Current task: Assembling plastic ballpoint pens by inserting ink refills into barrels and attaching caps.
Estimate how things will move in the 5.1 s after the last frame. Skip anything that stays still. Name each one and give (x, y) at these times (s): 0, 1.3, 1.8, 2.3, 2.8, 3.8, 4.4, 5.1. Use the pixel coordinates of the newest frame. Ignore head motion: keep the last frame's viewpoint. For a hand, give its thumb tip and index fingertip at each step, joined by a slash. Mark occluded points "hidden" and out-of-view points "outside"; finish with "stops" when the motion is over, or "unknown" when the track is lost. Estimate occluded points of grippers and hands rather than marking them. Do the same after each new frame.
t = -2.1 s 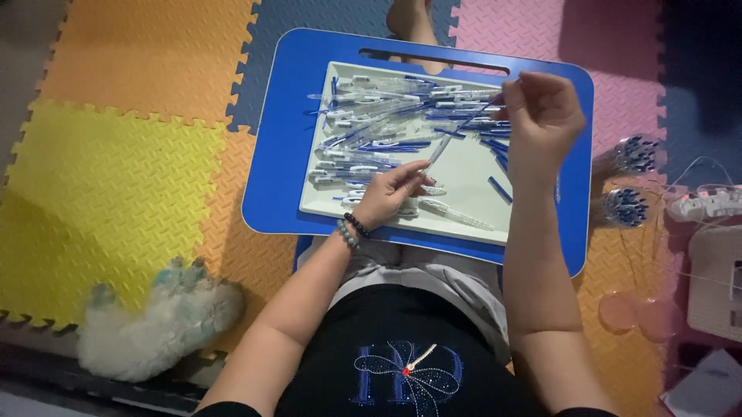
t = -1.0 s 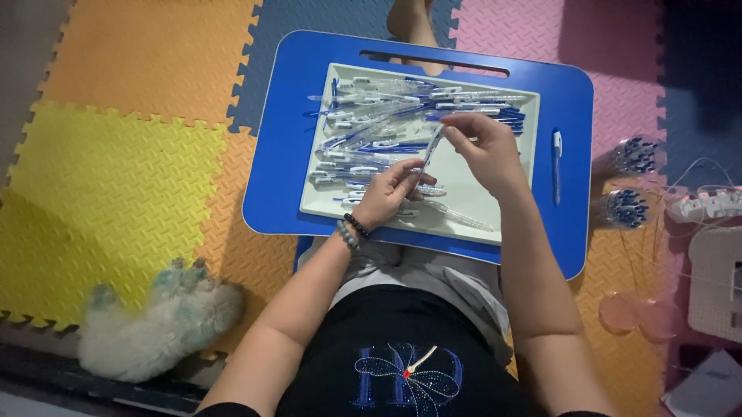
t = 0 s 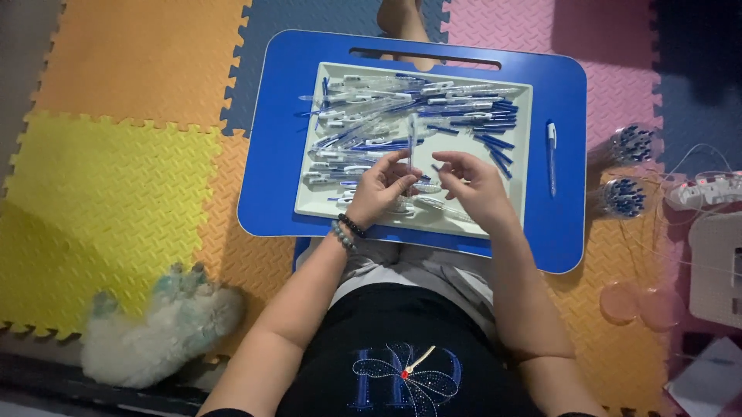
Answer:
clear pen barrel with white clip: (413, 145) (429, 147) (429, 147) (430, 145) (430, 146) (431, 141) (429, 143) (428, 146)
short blue pen plunger: (439, 170) (443, 120) (443, 121) (443, 123) (440, 129) hidden hidden hidden
left hand: (414, 178)/(410, 150) (415, 176)/(426, 161) stops
right hand: (440, 175)/(437, 156) (450, 105)/(454, 93) (449, 111)/(444, 96) (449, 110)/(446, 97) (442, 116)/(453, 103) (443, 119)/(447, 116) (443, 124)/(445, 120) (443, 127)/(442, 127)

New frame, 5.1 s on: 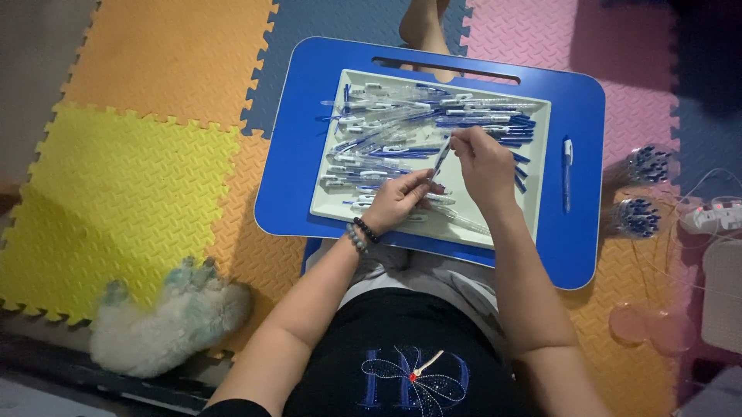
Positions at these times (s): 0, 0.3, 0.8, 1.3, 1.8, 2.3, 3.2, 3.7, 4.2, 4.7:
right hand: (457, 140)/(456, 140) (455, 139)/(456, 138) (459, 137)/(461, 139) (460, 134)/(465, 140) (454, 132)/(467, 139) (453, 133)/(458, 136) (464, 122)/(465, 130) (465, 127)/(461, 126) (460, 124)/(462, 131) (443, 155)/(462, 123)

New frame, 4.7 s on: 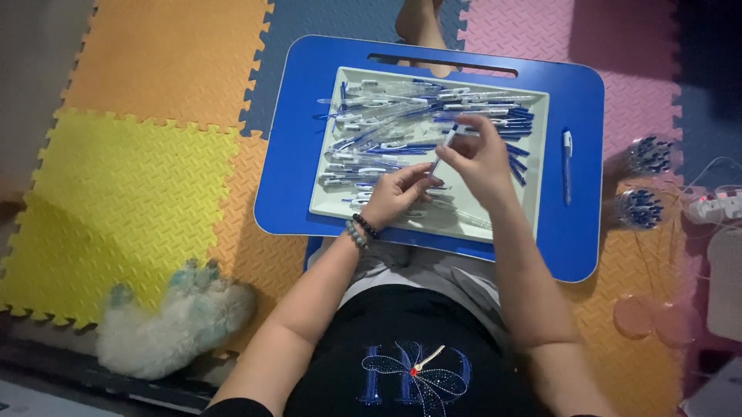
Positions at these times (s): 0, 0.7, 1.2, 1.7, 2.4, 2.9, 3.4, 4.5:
clear pen barrel with white clip: (443, 151) (555, 149) (556, 167) stops
clear pen barrel with white clip: hidden hidden hidden hidden hidden hidden (424, 174) (449, 155)
left hand: (428, 181)/(435, 163) (427, 182)/(435, 167) (423, 180)/(432, 165) (426, 180)/(434, 168) (425, 179)/(433, 166) (426, 180)/(433, 165) (419, 171)/(420, 159) (421, 176)/(430, 165)
right hand: (439, 152)/(457, 119) (547, 146)/(559, 127) (476, 142)/(473, 139) (474, 129)/(475, 116) (471, 143)/(473, 139) (474, 146)/(476, 143) (445, 187)/(448, 178) (481, 125)/(488, 117)

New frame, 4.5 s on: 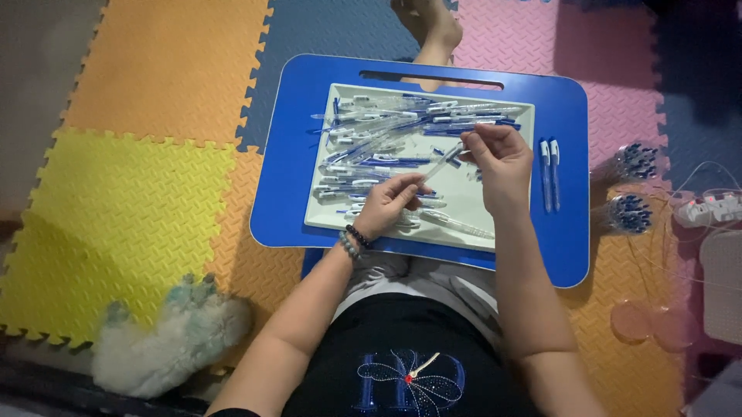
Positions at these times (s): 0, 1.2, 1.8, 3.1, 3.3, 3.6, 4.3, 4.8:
clear pen barrel with white clip: (442, 164) (422, 160) (428, 160) (434, 158) stops
thin blue ink refill: hidden hidden (445, 132) (443, 135) (438, 147) hidden hidden hidden
short blue pen plunger: hidden hidden hidden hidden hidden (485, 138) (467, 141) (462, 141)
right hand: (471, 135)/(478, 127) (452, 138)/(453, 133) (450, 133)/(451, 131) (448, 122)/(450, 103) (451, 132)/(450, 128) (478, 139)/(479, 134) (469, 134)/(471, 116) (470, 131)/(473, 117)

